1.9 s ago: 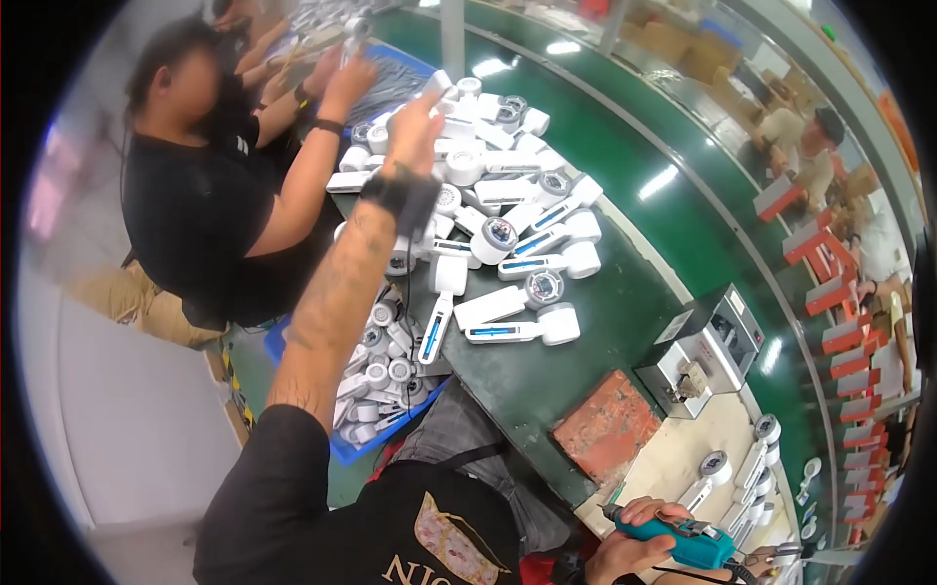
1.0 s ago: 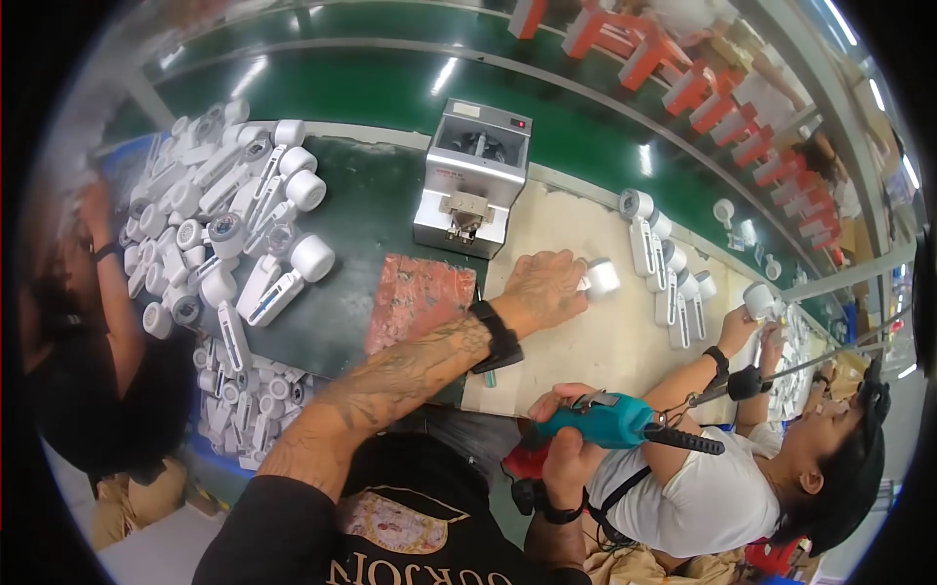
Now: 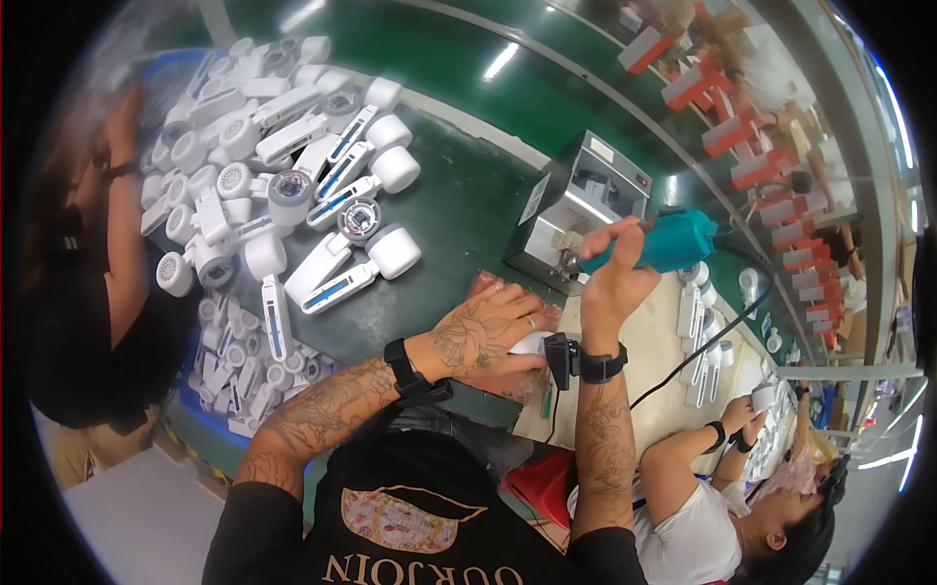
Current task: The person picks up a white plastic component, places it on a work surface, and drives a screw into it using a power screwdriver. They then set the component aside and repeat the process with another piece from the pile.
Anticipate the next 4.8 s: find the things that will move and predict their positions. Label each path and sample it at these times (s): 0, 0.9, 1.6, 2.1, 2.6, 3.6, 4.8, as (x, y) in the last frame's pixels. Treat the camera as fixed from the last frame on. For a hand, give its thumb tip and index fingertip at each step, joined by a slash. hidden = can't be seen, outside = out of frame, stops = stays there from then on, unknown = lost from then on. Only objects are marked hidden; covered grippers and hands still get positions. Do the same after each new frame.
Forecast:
teal power screwdriver: (656, 244) (648, 320) (656, 248) (656, 360) (642, 350) (653, 443) (666, 394)
white plastic handheld fan: (537, 345) (542, 343) (540, 344) (543, 343) (541, 339) (329, 134) (306, 157)
white plastic handheld fan: hidden hidden (642, 352) (642, 352) (642, 352) (642, 352) (581, 356)
left hand: (538, 361)/(547, 320) (538, 356)/(550, 311) (531, 350)/(546, 317) (526, 347)/(547, 318) (527, 340)/(545, 315) (300, 152)/(314, 124) (553, 368)/(568, 346)
right hand: (636, 224)/(618, 223) (624, 308)/(605, 305) (636, 230)/(614, 230) (637, 356)/(616, 322) (619, 343)/(600, 331) (656, 460)/(626, 412) (648, 388)/(639, 366)

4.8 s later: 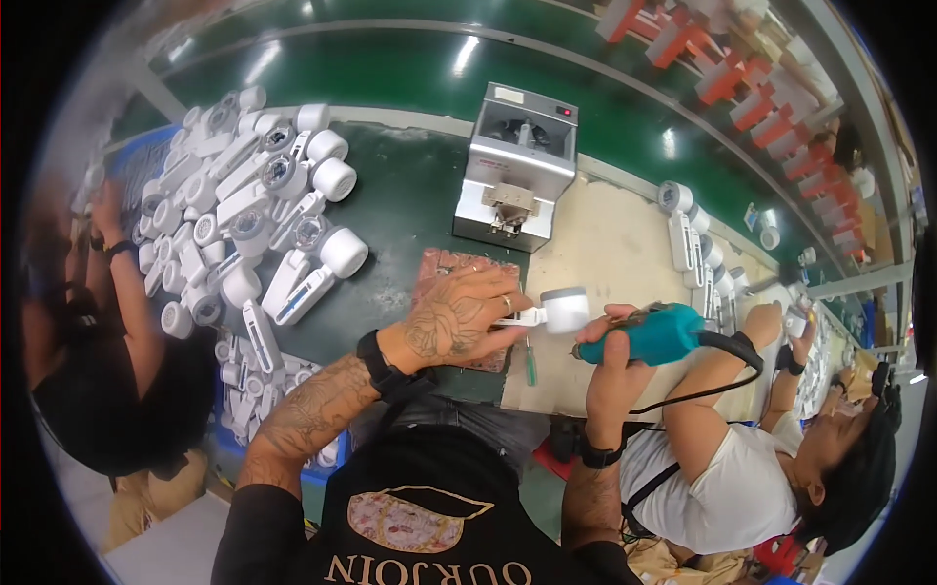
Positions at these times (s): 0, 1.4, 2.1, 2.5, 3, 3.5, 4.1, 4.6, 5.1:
teal power screwdriver: (647, 338) (596, 251) (590, 205) (564, 170) (599, 279) (591, 286) (611, 398) (619, 412) (645, 424)
white plastic handheld fan: (539, 314) (506, 305) (510, 301) (504, 302) (508, 297) (508, 305) (319, 193) (217, 195) (227, 186)
left hand: (518, 333)/(527, 307) (499, 324)/(505, 277) (500, 318)/(502, 275) (498, 321)/(501, 280) (494, 311)/(504, 274) (499, 315)/(506, 278) (288, 241)/(286, 205) (249, 188)/(250, 158) (636, 280)/(618, 271)
right hand: (617, 334)/(612, 312) (557, 237)/(549, 228) (549, 186)/(540, 195) (537, 165)/(530, 173) (568, 273)/(553, 254) (555, 274)/(550, 277) (664, 415)/(623, 367) (601, 424)/(587, 376) (615, 437)/(605, 388)

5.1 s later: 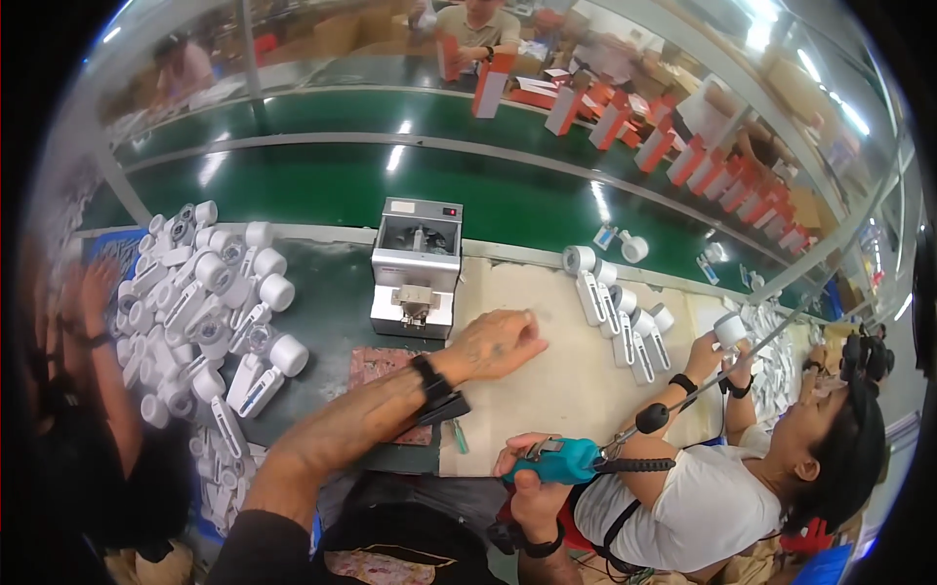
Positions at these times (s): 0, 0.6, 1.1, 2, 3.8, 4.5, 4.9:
teal power screwdriver: (556, 464) (586, 455) (580, 457) (506, 377) (467, 365) (467, 367) (477, 314)
white plastic handheld fan: (586, 282) (576, 274) (574, 301) (431, 398) (422, 406) (415, 398) (425, 385)
left hand: (542, 342)/(526, 338) (589, 285)/(564, 276) (572, 312)/(560, 303) (422, 407)/(426, 379) (420, 412)/(407, 392) (418, 411)/(413, 384) (420, 395)/(419, 366)
right hand: (522, 478)/(517, 440) (551, 464)/(550, 433) (544, 461)/(554, 420) (505, 385)/(477, 336) (438, 373)/(437, 335) (444, 377)/(435, 338) (454, 313)/(448, 285)

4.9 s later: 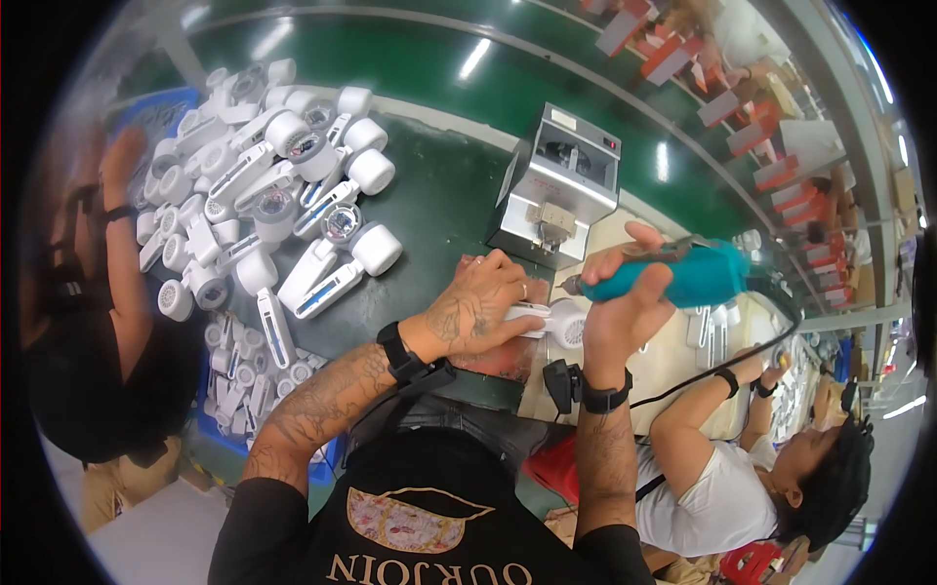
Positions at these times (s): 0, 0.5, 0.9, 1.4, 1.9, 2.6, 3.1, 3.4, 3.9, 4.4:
teal power screwdriver: (671, 276) (628, 203) (646, 278) (634, 274) (637, 204) (643, 312) (639, 309) (636, 308) (657, 410) (647, 416)
white plastic handheld fan: (545, 319) (533, 314) (542, 315) (541, 316) (535, 314) (541, 315) (541, 314) (534, 324) (207, 138) hidden
left hand: (534, 329)/(538, 296) (531, 333)/(542, 291) (530, 331)/(537, 290) (530, 331)/(534, 291) (530, 329)/(535, 292) (524, 323)/(538, 295) (526, 322)/(542, 294) (520, 333)/(539, 308) (206, 161)/(208, 148) (386, 170)/(397, 163)
right hand: (667, 272)/(629, 229) (603, 189)/(584, 191) (630, 272)/(607, 251) (615, 265)/(596, 263) (617, 188)/(596, 186) (628, 315)/(603, 282) (617, 305)/(599, 296) (623, 310)/(601, 295) (678, 427)/(640, 382) (625, 437)/(609, 387)

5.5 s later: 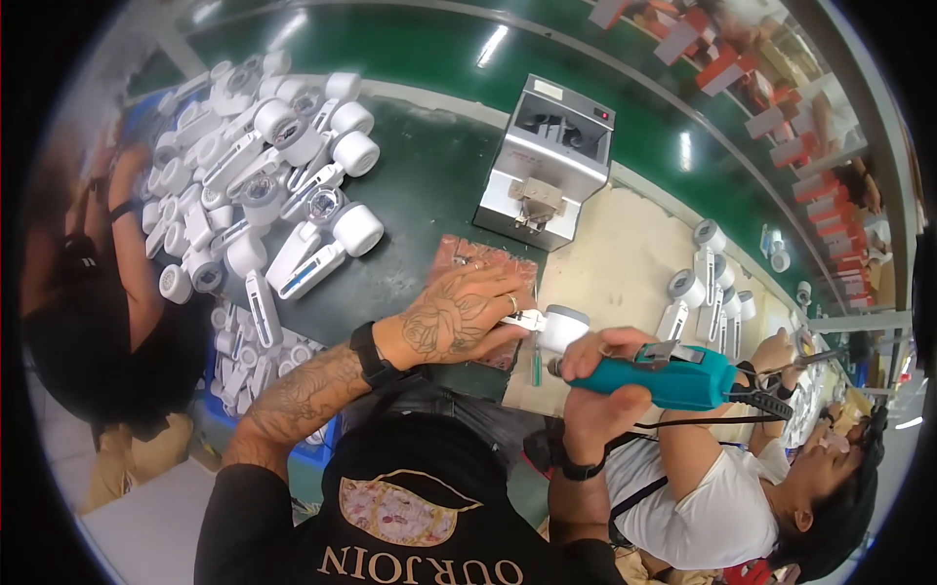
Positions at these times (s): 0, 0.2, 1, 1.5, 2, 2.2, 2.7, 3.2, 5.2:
teal power screwdriver: (651, 374) (636, 327) (630, 322) (630, 323) (654, 311) (653, 235) (610, 173) (628, 264) (627, 302)
white plastic handheld fan: (539, 323) (525, 321) (526, 331) (527, 334) (530, 323) (533, 304) (517, 306) (523, 307) (529, 302)
left hand: (523, 334)/(526, 305) (516, 335)/(519, 300) (514, 341)/(512, 305) (517, 347)/(513, 312) (521, 329)/(519, 295) (519, 311)/(517, 278) (514, 322)/(523, 277) stops
right hand: (640, 392)/(606, 327) (629, 349)/(592, 277) (609, 339)/(588, 263) (610, 340)/(588, 267) (652, 323)/(610, 249) (647, 234)/(605, 192) (578, 159)/(562, 158) (604, 262)/(583, 234) (613, 302)/(594, 266)

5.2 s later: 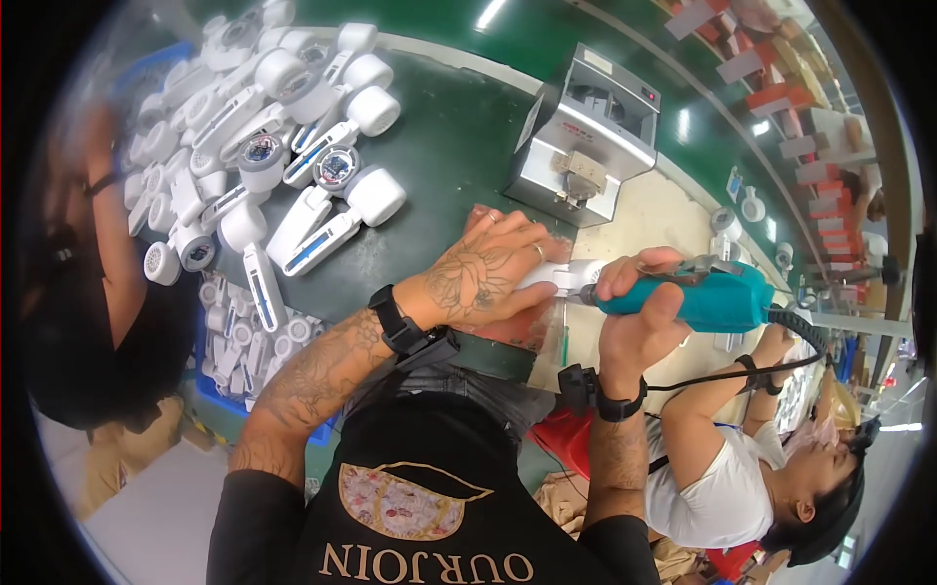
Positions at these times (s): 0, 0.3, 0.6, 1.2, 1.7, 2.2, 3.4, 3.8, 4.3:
teal power screwdriver: (685, 295) (676, 287) (678, 283) (679, 375) (674, 402) (664, 430) (716, 207) (669, 156) (680, 249)
white plastic handheld fan: (559, 278) (559, 275) (559, 279) (187, 110) (208, 65) hidden hidden hidden hidden
white plastic handheld fan: (692, 305) (692, 305) (692, 305) (692, 305) (692, 305) (686, 282) (567, 279) (545, 278) (556, 279)
left hand: (544, 293)/(556, 258) (541, 292)/(555, 253) (548, 294)/(565, 254) (185, 135)/(192, 110) (173, 94)/(180, 83) (679, 306)/(658, 276) (549, 283)/(556, 252) (547, 295)/(560, 251) (544, 293)/(554, 250)
right hand: (680, 298)/(647, 253) (656, 282)/(631, 264) (655, 277)/(632, 262) (695, 399)/(656, 340) (659, 412)/(635, 357) (636, 439)/(637, 385) (707, 196)/(664, 161) (645, 139)/(621, 133) (661, 243)/(634, 211)

